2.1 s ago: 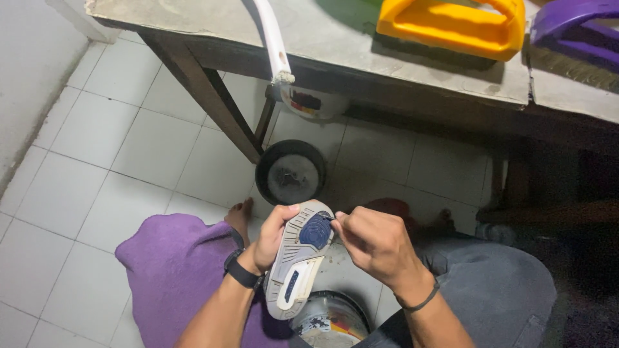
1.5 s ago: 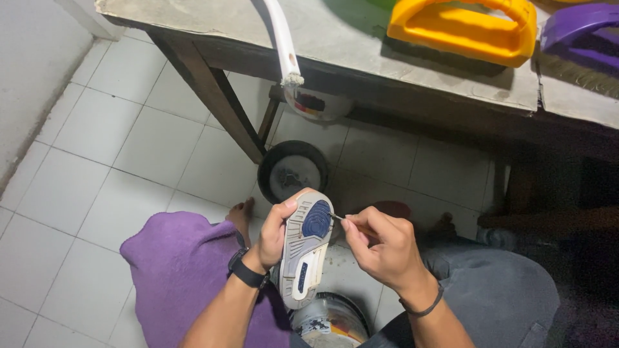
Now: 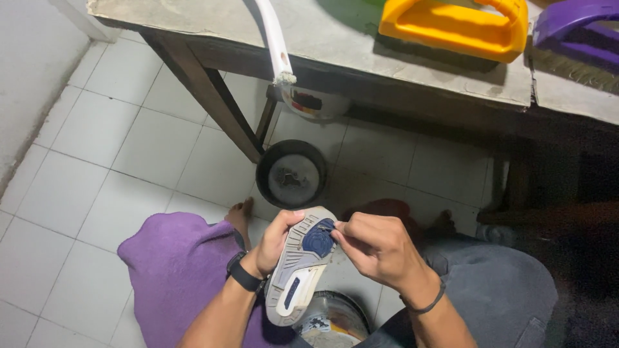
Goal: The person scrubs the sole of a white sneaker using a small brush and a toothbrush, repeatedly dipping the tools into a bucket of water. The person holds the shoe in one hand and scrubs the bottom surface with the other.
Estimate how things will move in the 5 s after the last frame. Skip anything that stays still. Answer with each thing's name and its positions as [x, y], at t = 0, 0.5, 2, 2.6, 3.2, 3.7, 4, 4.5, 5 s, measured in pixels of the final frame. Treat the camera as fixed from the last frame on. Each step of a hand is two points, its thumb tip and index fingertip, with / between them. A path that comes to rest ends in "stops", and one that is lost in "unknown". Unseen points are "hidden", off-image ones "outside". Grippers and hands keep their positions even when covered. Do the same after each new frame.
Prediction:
white sneaker with grey and navy sole: [301, 265] [300, 248] [305, 250] [301, 259] [308, 234] [298, 268] [296, 272] [301, 226] [303, 224]
small yellow-handled cleaning tool: [335, 228] [339, 227] [335, 228] [333, 236] [343, 229] [330, 245] [327, 251] [341, 231] [343, 233]
left hand: [303, 211]/[323, 229] [285, 200]/[317, 205] [289, 202]/[318, 207] [298, 208]/[328, 219] [286, 207]/[314, 196] [306, 214]/[324, 236] [306, 216]/[316, 240] [267, 211]/[295, 185] [274, 219]/[296, 189]
right hand: [334, 235]/[354, 246] [338, 230]/[342, 232] [334, 231]/[343, 235] [335, 240]/[341, 239] [334, 227]/[339, 229] [329, 246]/[342, 250] [331, 250]/[336, 249] [332, 229]/[335, 225] [332, 228]/[335, 227]

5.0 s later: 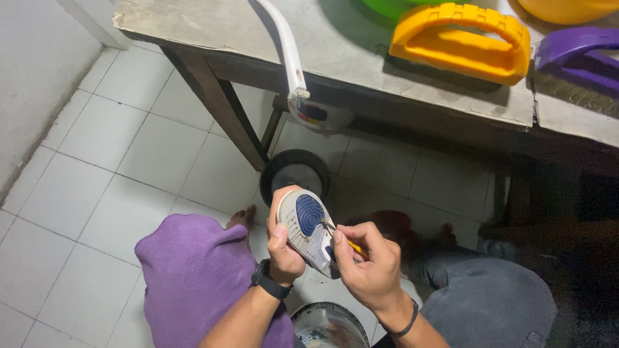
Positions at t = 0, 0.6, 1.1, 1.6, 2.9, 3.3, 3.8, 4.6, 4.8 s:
white sneaker with grey and navy sole: [309, 232] [316, 237] [307, 226] [314, 232] [296, 252] [301, 250] [300, 251] [299, 246] [315, 213]
small yellow-handled cleaning tool: [348, 242] [351, 226] [348, 240] [339, 221] [355, 219] [359, 206] [347, 217] [354, 225] [417, 195]
left hand: [282, 226]/[303, 197] [286, 218]/[311, 201] [287, 232]/[300, 197] [291, 220]/[312, 201] [289, 196]/[298, 220] [295, 198]/[312, 216] [294, 201]/[308, 218] [291, 202]/[300, 203] [287, 180]/[306, 172]
right hand: [337, 236]/[341, 235] [345, 229]/[347, 227] [338, 232]/[340, 236] [340, 228]/[343, 227] [359, 226]/[353, 222] [351, 208]/[351, 208] [333, 220]/[331, 226] [346, 216]/[346, 222] [419, 199]/[420, 188]

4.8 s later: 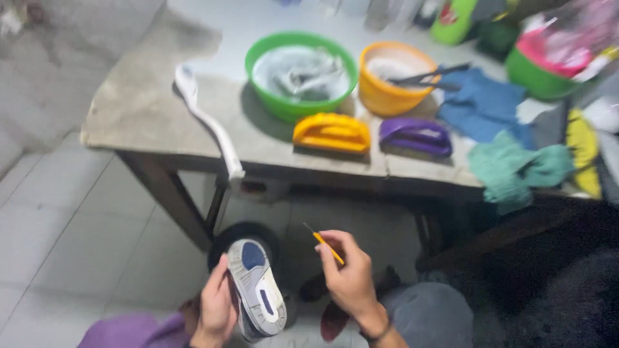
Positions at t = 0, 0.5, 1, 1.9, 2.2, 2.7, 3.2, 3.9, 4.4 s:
white sneaker with grey and navy sole: [256, 288] [289, 259] [276, 253] [236, 302] [242, 295] [242, 301] [246, 320] stops
small yellow-handled cleaning tool: [325, 245] [442, 121] [426, 164] [426, 164] [426, 164] hidden hidden hidden hidden
black toothbrush: [433, 73] [433, 73] [385, 95] [394, 62] [289, 260] [266, 278] [266, 299] stops
left hand: [225, 264]/[242, 253] [256, 238]/[277, 224] [248, 247]/[291, 237] [202, 276]/[244, 260] [209, 265]/[234, 250] [216, 277]/[237, 261] [214, 300]/[233, 282] [212, 305]/[232, 284] [217, 300]/[237, 282]
right hand: [325, 246]/[323, 238] [448, 121]/[447, 125] [382, 88]/[384, 92] [398, 70]/[401, 74] [293, 260]/[292, 251] [263, 257]/[273, 267] [263, 272]/[271, 283] stops

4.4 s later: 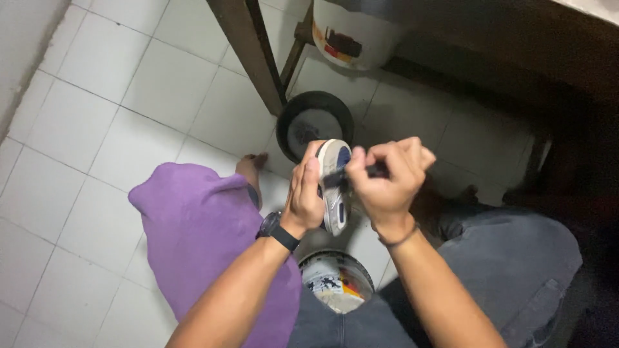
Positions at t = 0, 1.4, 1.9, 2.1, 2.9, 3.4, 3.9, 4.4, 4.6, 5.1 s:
white sneaker with grey and navy sole: [334, 188] [335, 200] [342, 194] [343, 198] [330, 206] [331, 200] [327, 201] [331, 203] [344, 198] [341, 192]
black toothbrush: [366, 172] [374, 170] [385, 159] [383, 164] [389, 165] [402, 152] [406, 157] [399, 169] [376, 184] [379, 182]
left hand: [309, 153]/[334, 140] [322, 153]/[344, 155] [329, 167]/[350, 154] [326, 163]/[352, 148] [328, 155]/[355, 157] [339, 148]/[358, 161] [335, 148]/[353, 164] [335, 149]/[355, 169] [329, 160]/[350, 148] [319, 155]/[344, 144]
right hand: [368, 136]/[378, 157] [376, 134]/[386, 155] [379, 135]/[390, 155] [384, 133]/[392, 154] [384, 134]/[391, 156] [394, 140]/[400, 156] [396, 147]/[401, 165] [383, 153]/[390, 171] stops

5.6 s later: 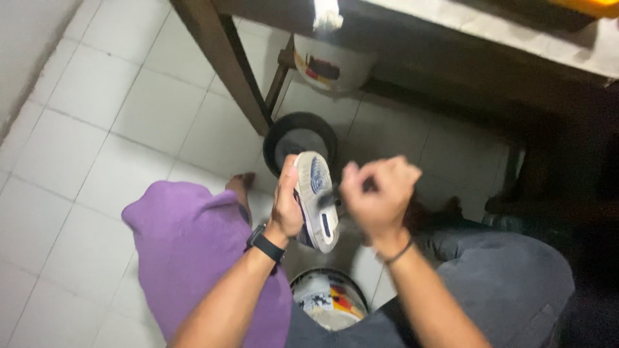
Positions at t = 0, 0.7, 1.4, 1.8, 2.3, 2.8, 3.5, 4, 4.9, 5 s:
white sneaker with grey and navy sole: [316, 202] [311, 203] [311, 206] [309, 211] [309, 205] [313, 205] [313, 203] [299, 191] [291, 179] [295, 176]
black toothbrush: [360, 189] [365, 177] [344, 203] [354, 193] [358, 192] [351, 197] [362, 192] [358, 195] [335, 209] [334, 212]
left hand: [295, 169]/[318, 164] [297, 162]/[322, 163] [291, 160]/[315, 166] [297, 159]/[313, 171] [307, 157]/[319, 175] [299, 157]/[314, 167] [299, 156]/[318, 165] [294, 157]/[301, 164] [244, 145]/[291, 149] [259, 153]/[307, 162]
right hand: [351, 166]/[360, 184] [354, 164]/[360, 183] [336, 180]/[345, 197] [340, 178]/[349, 196] [344, 183]/[352, 200] [342, 184]/[348, 201] [348, 176]/[359, 197] [345, 179]/[352, 198] [313, 224]/[325, 199] [315, 221]/[324, 198]

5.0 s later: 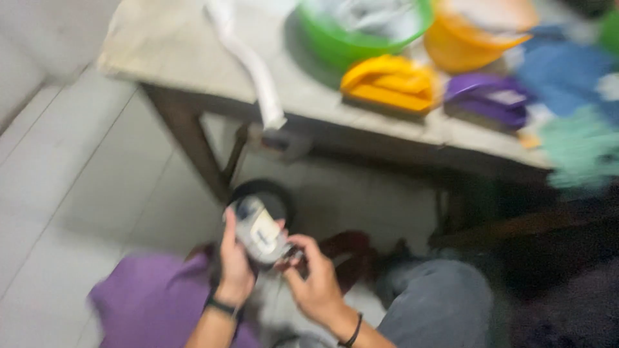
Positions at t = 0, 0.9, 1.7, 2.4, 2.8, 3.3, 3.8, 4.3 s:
white sneaker with grey and navy sole: [258, 229] [248, 225] [260, 224] [264, 234] [264, 238] [255, 233] [257, 233] [267, 240]
black toothbrush: [295, 254] outside [316, 229] [306, 243] [311, 234] [320, 234] stops
left hand: [225, 213]/[268, 216] [222, 217]/[255, 207] [238, 205]/[255, 199] [249, 211]/[263, 222] [246, 212]/[262, 223] [230, 214]/[255, 218] [234, 218]/[254, 228] [244, 213]/[263, 227]
right hand: [280, 265]/[285, 243] outside [300, 222]/[308, 222] [294, 238]/[300, 237] [301, 226]/[307, 222] [305, 227]/[311, 223] [303, 227]/[308, 224] [308, 235]/[308, 232]

